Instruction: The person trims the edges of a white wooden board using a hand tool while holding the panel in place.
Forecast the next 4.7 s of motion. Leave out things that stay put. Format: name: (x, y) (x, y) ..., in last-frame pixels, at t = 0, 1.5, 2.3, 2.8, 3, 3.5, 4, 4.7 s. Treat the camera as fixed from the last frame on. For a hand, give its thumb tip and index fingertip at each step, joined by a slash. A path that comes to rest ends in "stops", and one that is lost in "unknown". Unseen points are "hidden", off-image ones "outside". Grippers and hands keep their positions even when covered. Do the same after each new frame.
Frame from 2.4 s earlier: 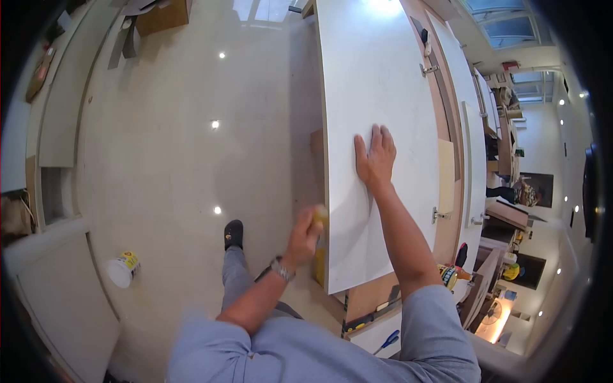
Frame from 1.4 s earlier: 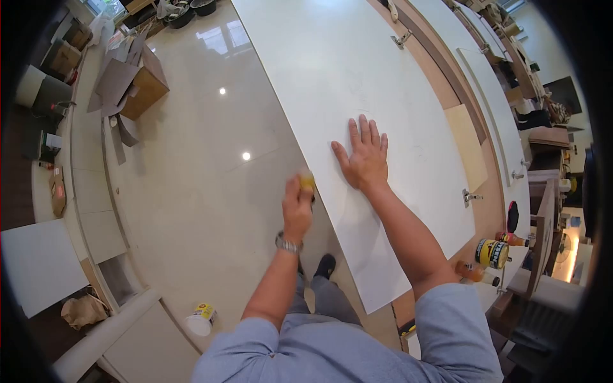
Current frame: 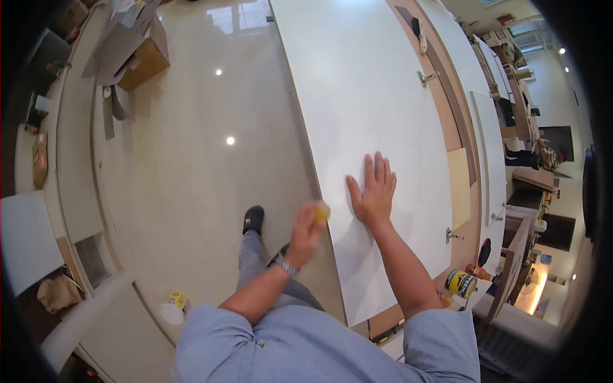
yellow hand trimming tool: (321, 214) (309, 170) (316, 204) (294, 106) (316, 202) (310, 180) (301, 138) (290, 107)
left hand: (320, 222)/(321, 207) (303, 175)/(304, 156) (315, 208)/(312, 187) (291, 104)/(286, 91) (315, 207)/(307, 182) (309, 188)/(301, 164) (302, 143)/(294, 123) (287, 105)/(284, 94)
right hand: (349, 181)/(370, 158) (350, 179)/(371, 158) (351, 180)/(371, 158) (350, 182)/(371, 161) (351, 179)/(371, 158) (350, 180)/(371, 159) (336, 116)/(358, 100) (335, 118)/(356, 99)

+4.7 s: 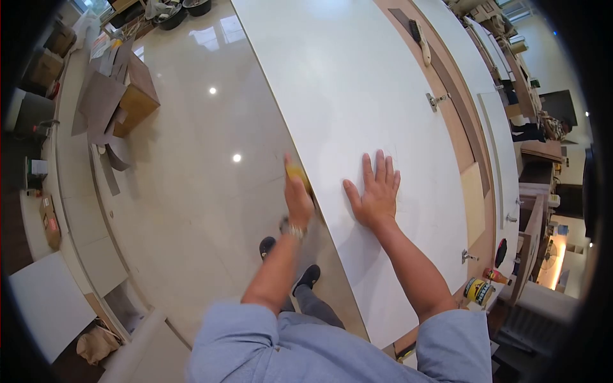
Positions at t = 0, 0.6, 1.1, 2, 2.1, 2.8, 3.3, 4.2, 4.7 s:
yellow hand trimming tool: (297, 174) (271, 112) (309, 205) (280, 130) (304, 191) (297, 170) (301, 182) (258, 73) (256, 71)
left hand: (294, 177)/(288, 156) (271, 113)/(269, 107) (311, 207)/(307, 193) (283, 133)/(280, 123) (302, 186)/(299, 174) (299, 172)/(299, 161) (304, 186)/(302, 175) (258, 76)/(259, 73) (256, 72)/(257, 68)

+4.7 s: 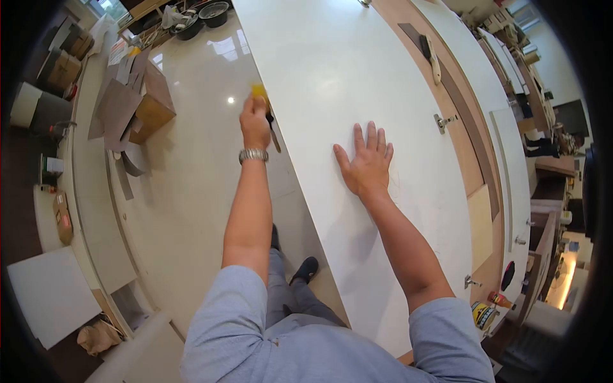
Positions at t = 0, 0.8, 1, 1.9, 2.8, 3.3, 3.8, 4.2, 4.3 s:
yellow hand trimming tool: (260, 94) (290, 177) (278, 146) (254, 79) (305, 209) (258, 88) (265, 113) (248, 58) (248, 60)
left hand: (260, 96)/(261, 91) (288, 183)/(291, 173) (278, 152)/(278, 142) (253, 83)/(253, 76) (305, 215)/(304, 202) (256, 88)/(258, 84) (264, 115)/(264, 108) (249, 64)/(251, 60) (248, 60)/(249, 55)
right hand: (339, 148)/(361, 126) (334, 143)/(361, 124) (334, 143)/(360, 123) (316, 113)/(343, 94) (305, 90)/(332, 70) unknown

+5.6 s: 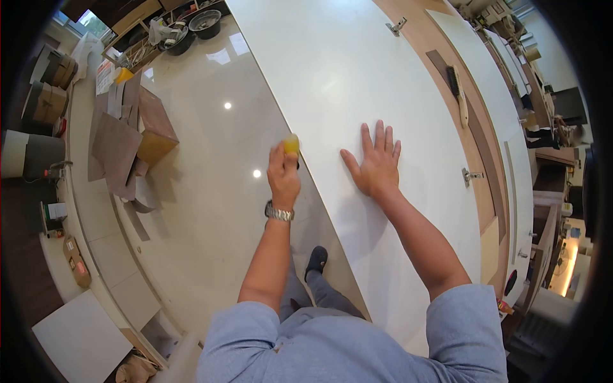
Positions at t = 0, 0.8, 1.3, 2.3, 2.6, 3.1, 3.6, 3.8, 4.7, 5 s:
yellow hand trimming tool: (291, 146) (309, 189) (311, 184) (323, 210) (328, 220) (263, 86) (310, 179) (333, 239) (251, 66) (258, 81)
left hand: (291, 152)/(289, 142) (310, 194)/(308, 183) (311, 191)/(310, 180) (321, 214)/(318, 200) (326, 228)/(323, 211) (263, 91)/(260, 83) (309, 187)/(306, 176) (331, 244)/(331, 231) (250, 67)/(253, 62) (257, 81)/(256, 76)
right hand: (346, 153)/(368, 125) (344, 154)/(368, 125) (309, 106)/(333, 82) (308, 107)/(332, 81) unknown

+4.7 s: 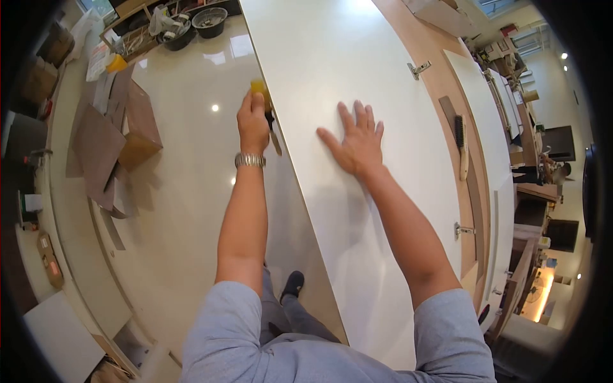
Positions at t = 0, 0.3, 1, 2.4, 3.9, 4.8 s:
yellow hand trimming tool: (260, 93) (265, 113) (250, 57) (242, 19) (246, 40) (245, 37)
left hand: (259, 94)/(263, 87) (265, 113)/(264, 105) (251, 59)/(251, 53) (243, 22)/(242, 19) (245, 41)/(245, 37) (243, 38)/(245, 35)
right hand: (322, 132)/(346, 105) (326, 90)/(351, 72) unknown

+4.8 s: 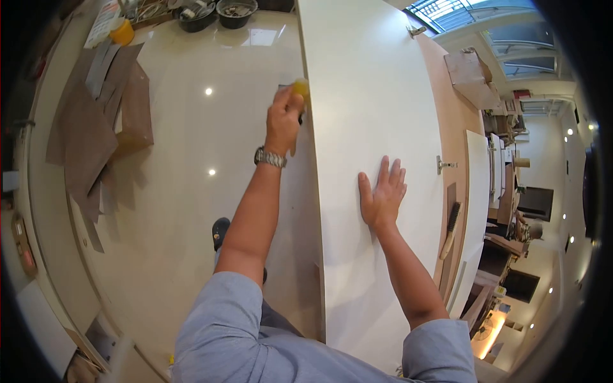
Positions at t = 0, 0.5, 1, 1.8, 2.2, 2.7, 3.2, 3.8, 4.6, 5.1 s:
yellow hand trimming tool: (300, 91) (304, 138) (298, 32) (301, 126) (294, 28) (292, 37) (291, 36) (299, 76) (293, 15) outside
left hand: (299, 94)/(299, 85) (302, 141)/(301, 126) (298, 34)/(296, 31) (304, 129)/(302, 120) (295, 29)/(295, 27) (291, 37)/(292, 36) (289, 35)/(291, 35) (298, 75)/(296, 66) (294, 14)/(294, 12) outside

